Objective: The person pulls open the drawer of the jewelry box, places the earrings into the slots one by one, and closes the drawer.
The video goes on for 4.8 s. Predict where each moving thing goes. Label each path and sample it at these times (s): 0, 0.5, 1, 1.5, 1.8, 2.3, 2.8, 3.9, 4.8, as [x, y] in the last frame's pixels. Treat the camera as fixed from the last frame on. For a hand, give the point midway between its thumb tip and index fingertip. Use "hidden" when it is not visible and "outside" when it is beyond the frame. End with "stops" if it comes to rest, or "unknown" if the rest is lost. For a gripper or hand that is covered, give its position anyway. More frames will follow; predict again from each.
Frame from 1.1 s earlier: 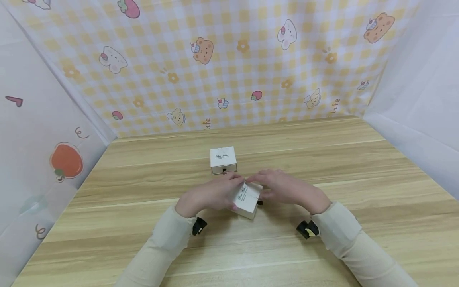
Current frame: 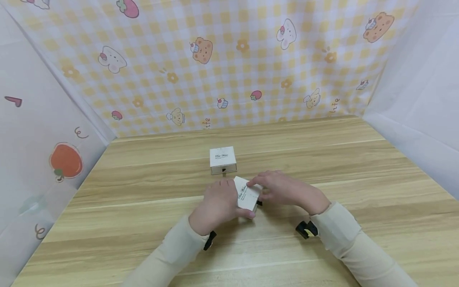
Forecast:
white drawer jewelry box: [246, 195] [246, 195] [248, 193] [252, 189] [255, 188] [257, 186] [257, 185] [257, 185] [261, 173]
left hand: [239, 206] [240, 205] [242, 204] [245, 199] [246, 193] [247, 189] [246, 191] [247, 190] [251, 178]
right hand: [252, 193] [252, 193] [257, 193] [261, 193] [263, 192] [269, 197] [269, 197] [267, 195] [269, 178]

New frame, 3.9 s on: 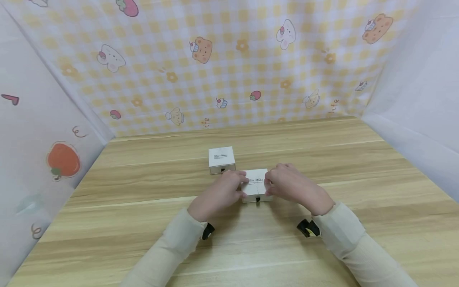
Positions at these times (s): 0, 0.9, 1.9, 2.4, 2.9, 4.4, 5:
white drawer jewelry box: [256, 185] [260, 173] [260, 161] [259, 158] stops
left hand: [246, 191] [250, 178] [251, 164] [249, 160] [249, 160] [241, 151] [218, 154]
right hand: [266, 195] [268, 178] [267, 164] [265, 159] [266, 159] [255, 156] [234, 167]

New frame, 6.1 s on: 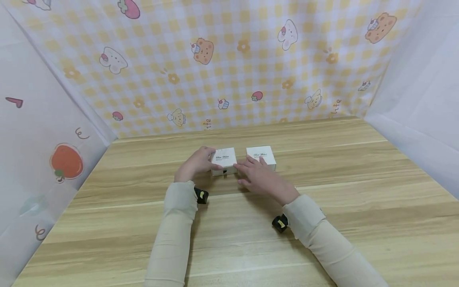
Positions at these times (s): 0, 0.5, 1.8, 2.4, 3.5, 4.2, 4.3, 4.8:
white drawer jewelry box: [224, 161] [226, 164] [231, 181] [234, 188] [240, 196] [242, 198] stops
left hand: [216, 159] [216, 168] [218, 191] [222, 200] [222, 203] [226, 205] [227, 204] [242, 196]

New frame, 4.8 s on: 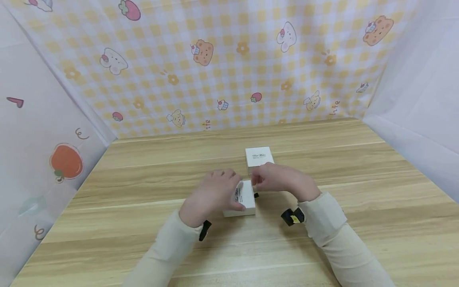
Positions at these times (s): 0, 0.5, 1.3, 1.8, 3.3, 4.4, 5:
white drawer jewelry box: [242, 198] [243, 199] [244, 199] [243, 199] [246, 198] [249, 198] [253, 198]
left hand: [240, 196] [247, 199] [251, 199] stops
right hand: [254, 188] [258, 195] [258, 194] [257, 192] [258, 196] [266, 194] [277, 193]

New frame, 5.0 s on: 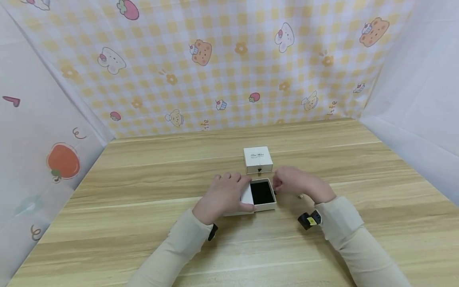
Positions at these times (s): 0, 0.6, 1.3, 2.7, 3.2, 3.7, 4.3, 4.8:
right hand: [275, 192] [279, 193] [283, 194] [283, 193] [291, 182] [294, 184] stops

